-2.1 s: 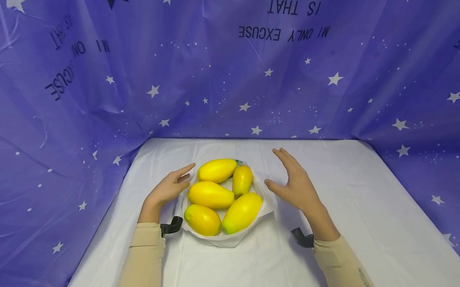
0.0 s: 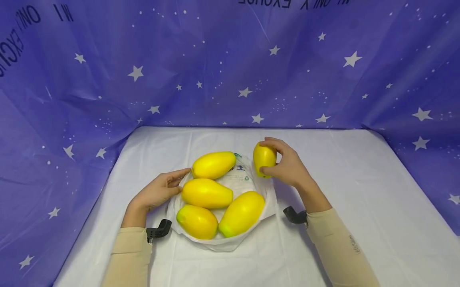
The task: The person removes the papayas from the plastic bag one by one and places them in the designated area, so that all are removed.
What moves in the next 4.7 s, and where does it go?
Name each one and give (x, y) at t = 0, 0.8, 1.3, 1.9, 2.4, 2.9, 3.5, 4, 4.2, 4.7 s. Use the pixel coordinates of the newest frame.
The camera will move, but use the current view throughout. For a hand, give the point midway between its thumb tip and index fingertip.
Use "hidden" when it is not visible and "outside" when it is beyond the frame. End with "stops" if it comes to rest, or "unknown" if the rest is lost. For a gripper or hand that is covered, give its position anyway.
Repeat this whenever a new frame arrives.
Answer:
small yellow papaya: (264, 159) (290, 162) stops
large green-tipped yellow papaya: (242, 214) (242, 214) (242, 214) (242, 214) (242, 214) (242, 216) (242, 212) (251, 190) (264, 173) (299, 152)
right hand: (259, 158) (287, 158) (287, 159) (282, 152) (243, 188) (244, 211) (245, 210) (257, 189) (269, 174) (304, 150)

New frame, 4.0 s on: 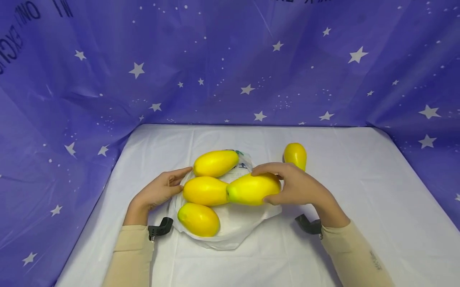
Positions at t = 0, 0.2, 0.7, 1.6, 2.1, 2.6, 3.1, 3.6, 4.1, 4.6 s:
large green-tipped yellow papaya: (254, 189) (266, 172) (303, 151) (323, 154) (321, 155) stops
right hand: (259, 188) (272, 173) (307, 149) (327, 150) (325, 149) (308, 146) (271, 154) (247, 158) (223, 168) (206, 189)

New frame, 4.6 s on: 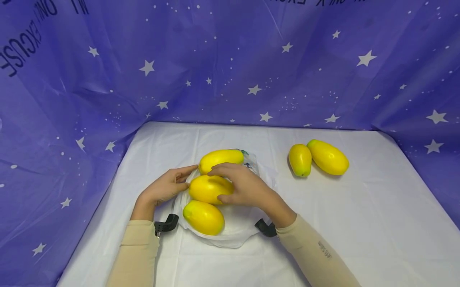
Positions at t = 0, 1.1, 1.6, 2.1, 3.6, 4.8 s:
large golden papaya: (213, 190) (213, 190) (218, 187) (236, 177) (335, 147) (359, 159)
right hand: (212, 187) (214, 194) (221, 191) (239, 180) (340, 146) (364, 155)

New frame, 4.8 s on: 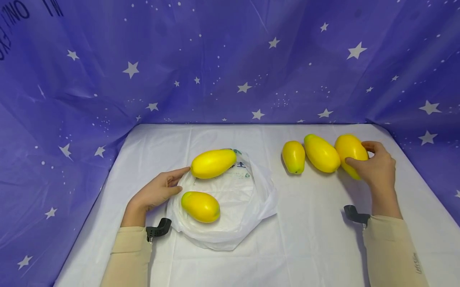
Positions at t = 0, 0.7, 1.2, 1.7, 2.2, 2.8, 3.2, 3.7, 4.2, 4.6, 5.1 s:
large golden papaya: (351, 155) (347, 158) (345, 164) stops
small green-tipped yellow papaya: (201, 206) (201, 206) (201, 206) (201, 206) (201, 206) (201, 206) (201, 206) (192, 208) (192, 210) (197, 202) (217, 181)
right hand: (357, 150) (354, 149) (346, 139) (306, 145) (252, 152) (206, 178) (190, 198) (191, 212) (191, 214) (197, 206) (216, 185)

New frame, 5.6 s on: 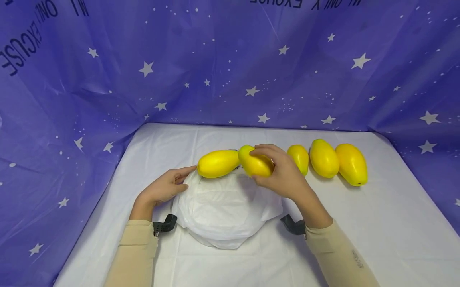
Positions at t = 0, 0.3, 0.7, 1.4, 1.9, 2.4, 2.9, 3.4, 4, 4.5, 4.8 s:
small green-tipped yellow papaya: (256, 162) (271, 156) (290, 152) (318, 148) (347, 147) (379, 152) (380, 162) (372, 165) stops
right hand: (251, 166) (267, 159) (286, 153) (314, 148) (344, 144) (375, 149) (381, 158) (371, 161) (370, 160) (370, 151) (351, 144)

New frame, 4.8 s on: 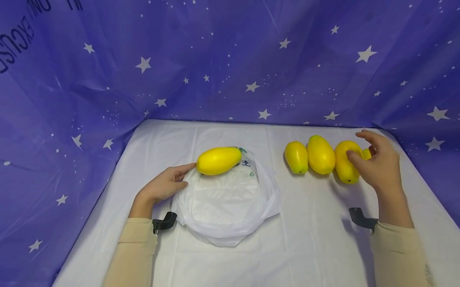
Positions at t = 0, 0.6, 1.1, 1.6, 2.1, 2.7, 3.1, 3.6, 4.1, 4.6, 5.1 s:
long yellow papaya: (219, 161) (219, 161) (219, 161) (219, 161) (217, 162) (217, 167) (221, 166) (230, 161) (249, 160) (275, 163) (301, 174)
right hand: (354, 141) (297, 134) (253, 132) (224, 149) (218, 164) (218, 168) (221, 167) (232, 163) (252, 163) (279, 166) (305, 179)

